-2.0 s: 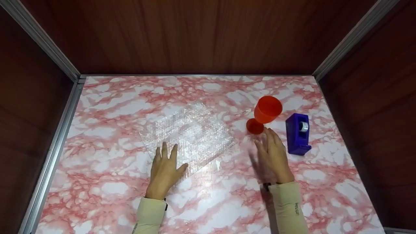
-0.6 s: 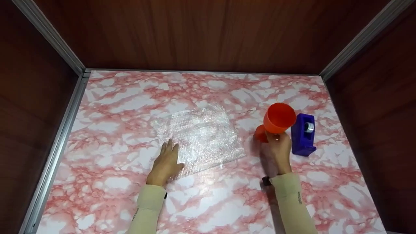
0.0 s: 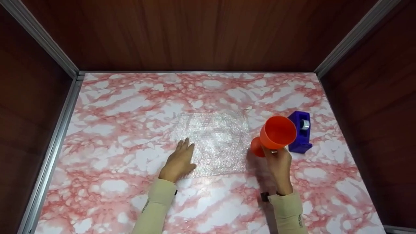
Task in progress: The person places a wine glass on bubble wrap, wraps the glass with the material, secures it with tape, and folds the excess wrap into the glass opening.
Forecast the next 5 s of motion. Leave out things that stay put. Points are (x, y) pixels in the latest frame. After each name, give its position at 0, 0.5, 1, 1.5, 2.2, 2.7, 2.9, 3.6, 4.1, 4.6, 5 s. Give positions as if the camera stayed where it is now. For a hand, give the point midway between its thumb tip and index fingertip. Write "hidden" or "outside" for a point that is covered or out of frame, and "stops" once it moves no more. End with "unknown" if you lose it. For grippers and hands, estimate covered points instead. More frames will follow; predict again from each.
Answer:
orange plastic wine glass: (274, 136) (265, 135) (226, 136) (198, 146) (195, 149) (196, 148) (197, 148) (200, 149) (200, 149) (203, 149) (206, 149)
clear bubble wrap sheet: (214, 143) (221, 147) (224, 147) (224, 147) (224, 147) (224, 147) (224, 147) (225, 147) stops
left hand: (198, 152) (205, 154) (194, 151) (186, 151) (190, 143) (193, 137) (195, 137) (200, 138) (201, 138) (205, 138) (202, 136)
right hand: (269, 142) (260, 146) (227, 151) (202, 163) (198, 165) (198, 165) (200, 161) (210, 145) (210, 145) (212, 148) (216, 148)

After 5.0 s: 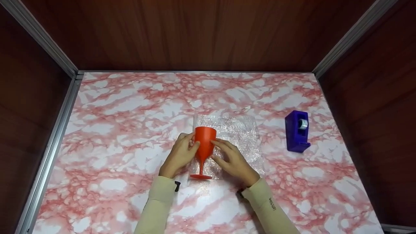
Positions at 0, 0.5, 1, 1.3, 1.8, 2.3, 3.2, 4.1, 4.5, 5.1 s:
orange plastic wine glass: (205, 148) (207, 149) (209, 148) (211, 148) (212, 149) (207, 149) (208, 149) (211, 149) stops
left hand: (201, 135) (201, 136) (205, 136) (207, 136) (211, 136) (209, 136) (208, 135) (212, 136) (212, 136) (216, 137)
right hand: (214, 147) (218, 148) (218, 147) (220, 147) (221, 147) (218, 148) (216, 147) (223, 145) (224, 146) (226, 145)

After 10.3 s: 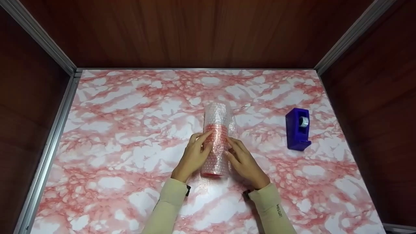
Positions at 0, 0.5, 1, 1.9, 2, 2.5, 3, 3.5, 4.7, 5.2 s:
orange plastic wine glass: (215, 145) (216, 145) (215, 144) (218, 145) (218, 145) (219, 145) (221, 145) stops
left hand: (215, 135) (217, 134) (216, 134) (221, 136) (222, 136) (225, 137) (229, 137) stops
right hand: (229, 143) (229, 144) (229, 142) (232, 142) (232, 142) (234, 143) (236, 142) (239, 141) (239, 143) (241, 139)

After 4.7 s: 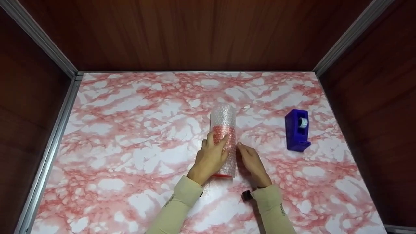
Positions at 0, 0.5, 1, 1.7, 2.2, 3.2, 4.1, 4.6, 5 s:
left hand: (232, 139) (229, 138) (223, 139) (218, 142) (216, 144) (217, 141) (220, 136) (222, 139) (223, 140)
right hand: (239, 144) (240, 141) (238, 141) (232, 144) (226, 146) (223, 148) (220, 151) (229, 150) (255, 141)

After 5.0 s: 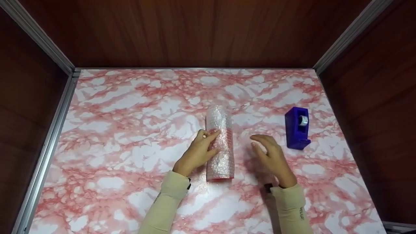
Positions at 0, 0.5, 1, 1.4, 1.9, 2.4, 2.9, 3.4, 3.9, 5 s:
strip of clear tape: hidden hidden hidden hidden (307, 130) (308, 133) (309, 135) (308, 138) (307, 141) (305, 146)
right hand: (255, 139) (297, 131) (311, 133) (310, 133) (313, 131) (314, 134) (313, 135) (314, 138) (314, 141) (311, 145)

